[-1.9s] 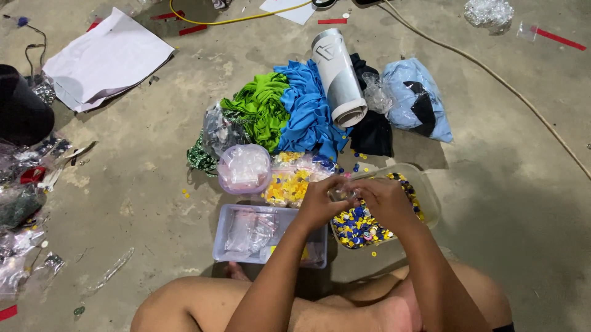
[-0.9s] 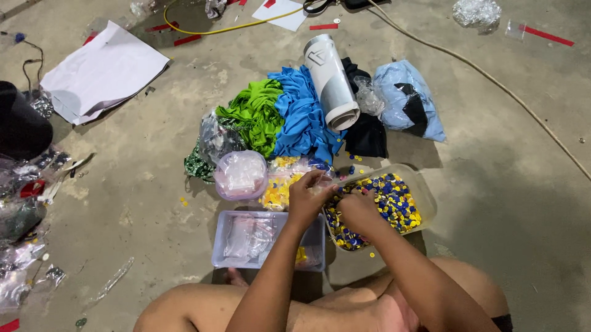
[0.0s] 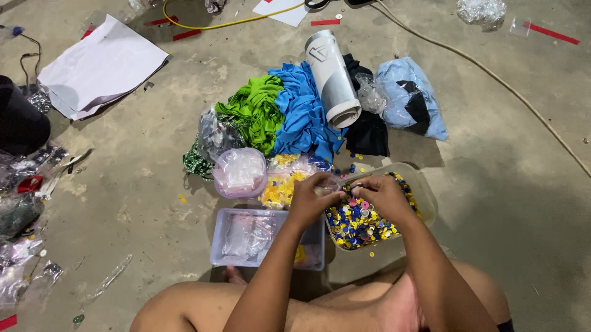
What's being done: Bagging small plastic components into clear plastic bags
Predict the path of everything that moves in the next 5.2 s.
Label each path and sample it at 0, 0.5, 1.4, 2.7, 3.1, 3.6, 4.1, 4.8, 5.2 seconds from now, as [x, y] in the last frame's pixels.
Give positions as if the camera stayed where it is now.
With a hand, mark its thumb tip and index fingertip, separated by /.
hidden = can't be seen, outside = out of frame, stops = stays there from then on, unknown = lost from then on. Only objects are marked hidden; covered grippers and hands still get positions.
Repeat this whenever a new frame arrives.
small clear plastic bag: [328, 188] [341, 193] [335, 188] [335, 187] [345, 197] [336, 191] [322, 182] stops
left hand: [344, 195]/[333, 178] [356, 202]/[348, 184] [348, 198]/[339, 181] [348, 199]/[339, 183] [358, 210]/[353, 188] [355, 201]/[346, 183] [336, 184]/[324, 171] stops
right hand: [353, 188]/[350, 181] [350, 186]/[347, 177] [364, 181]/[360, 176] [377, 195]/[368, 190] [366, 188]/[357, 180] [376, 186]/[360, 176] [352, 219]/[344, 214] [357, 216]/[362, 185] [361, 210]/[353, 190]

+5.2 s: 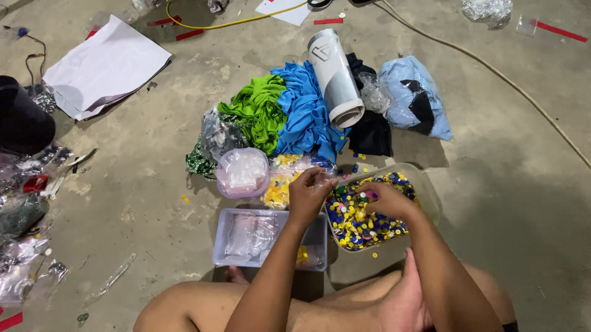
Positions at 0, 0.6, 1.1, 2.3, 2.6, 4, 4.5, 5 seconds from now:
small clear plastic bag: [323, 181] [325, 182] [325, 184] [322, 182] [322, 182] [330, 189] [342, 193] [341, 194]
left hand: [336, 182]/[325, 171] [338, 183]/[327, 172] [342, 187]/[331, 174] [339, 183]/[327, 170] [338, 181]/[326, 169] [346, 191]/[336, 178] [357, 205]/[348, 188] [358, 203]/[350, 185]
right hand: [364, 211]/[356, 191] [354, 210]/[357, 203] [359, 197]/[359, 193] [362, 205]/[358, 201] [353, 222]/[347, 212] [365, 196]/[364, 190] [369, 188]/[368, 180] [353, 194]/[350, 185]

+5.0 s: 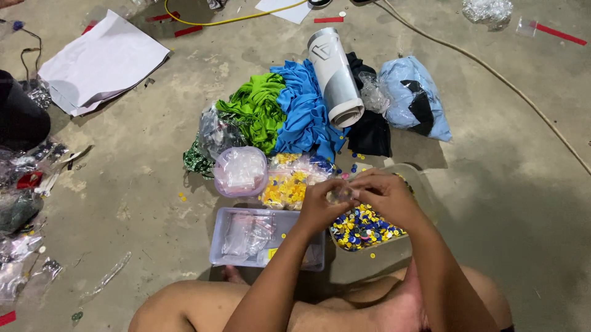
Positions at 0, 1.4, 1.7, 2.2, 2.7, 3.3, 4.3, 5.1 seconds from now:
small clear plastic bag: [340, 194] [324, 183] [335, 192] [338, 190] [319, 183] [324, 185] [328, 188] [343, 195]
left hand: [356, 203]/[348, 185] [339, 183]/[329, 170] [353, 201]/[342, 181] [354, 199]/[342, 180] [335, 180]/[324, 172] [338, 183]/[328, 174] [343, 189]/[333, 180] [358, 200]/[347, 187]
right hand: [352, 194]/[348, 185] [359, 214]/[358, 215] [362, 191]/[363, 183] [352, 189]/[354, 181] [350, 229]/[353, 221] [346, 221]/[356, 222] [355, 205]/[357, 203] [367, 179]/[363, 176]

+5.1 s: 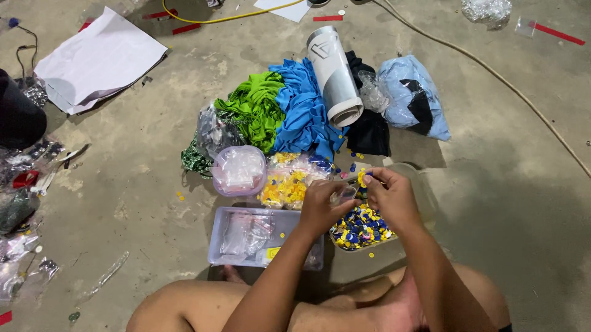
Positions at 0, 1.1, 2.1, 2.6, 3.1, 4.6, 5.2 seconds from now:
small clear plastic bag: [344, 195] [343, 194] [327, 186] stops
left hand: [358, 200]/[347, 187] [359, 200]/[351, 185] [343, 187]/[335, 177] stops
right hand: [367, 179]/[363, 176] [354, 185]/[345, 182] [348, 229]/[345, 227] [338, 242]/[352, 236] [354, 221]/[351, 220] [350, 207]/[346, 202] [335, 220]/[338, 220]

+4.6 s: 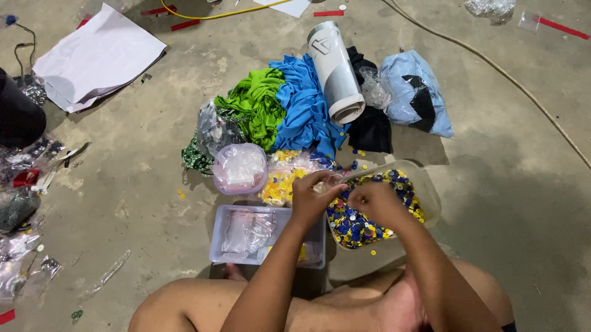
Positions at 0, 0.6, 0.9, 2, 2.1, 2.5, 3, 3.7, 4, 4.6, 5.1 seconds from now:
left hand: [344, 186]/[335, 176] [344, 185]/[335, 177] [343, 184]/[333, 175] [352, 190]/[344, 180] [355, 192]/[346, 180] [343, 184]/[333, 173] [345, 179]/[340, 171] [336, 174]/[327, 170] [337, 174]/[328, 172] [341, 178]/[334, 177] [347, 183]/[339, 179]
right hand: [351, 204]/[347, 199] [336, 217]/[339, 216] [347, 204]/[350, 206] [349, 179]/[352, 173] [342, 183]/[344, 178] [357, 181]/[355, 176] [333, 201]/[331, 192] [354, 205]/[350, 183] [372, 206]/[364, 203] [366, 194]/[363, 191] [357, 197]/[364, 203]

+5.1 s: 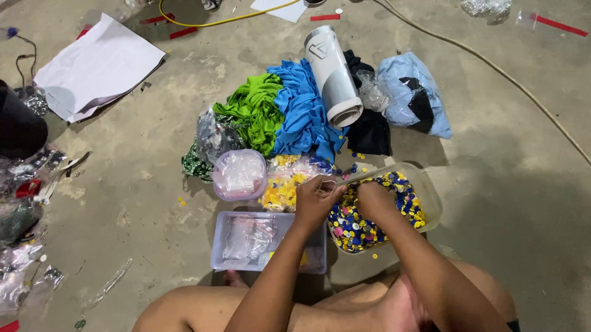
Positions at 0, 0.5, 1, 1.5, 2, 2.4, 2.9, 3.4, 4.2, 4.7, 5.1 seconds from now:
small clear plastic bag: [327, 187] [329, 189] [343, 197] [344, 198] [346, 197] [338, 194] [350, 204] stops
left hand: [345, 187]/[337, 184] [346, 189]/[337, 184] [355, 202]/[348, 195] [358, 204]/[352, 195] [363, 200]/[356, 195] [354, 200]/[345, 191] [373, 209]/[363, 206] [371, 211]/[361, 211] [366, 211]/[359, 202] [363, 207]/[359, 201] [358, 204]/[357, 200]
right hand: [356, 201]/[364, 206] [362, 189]/[358, 189] [359, 194]/[354, 190] [361, 191]/[357, 193] [355, 190]/[348, 189] [377, 190]/[371, 185] [368, 191]/[369, 181] [359, 195]/[361, 187] [364, 196]/[350, 193] [356, 201]/[348, 200] [360, 200]/[350, 200]

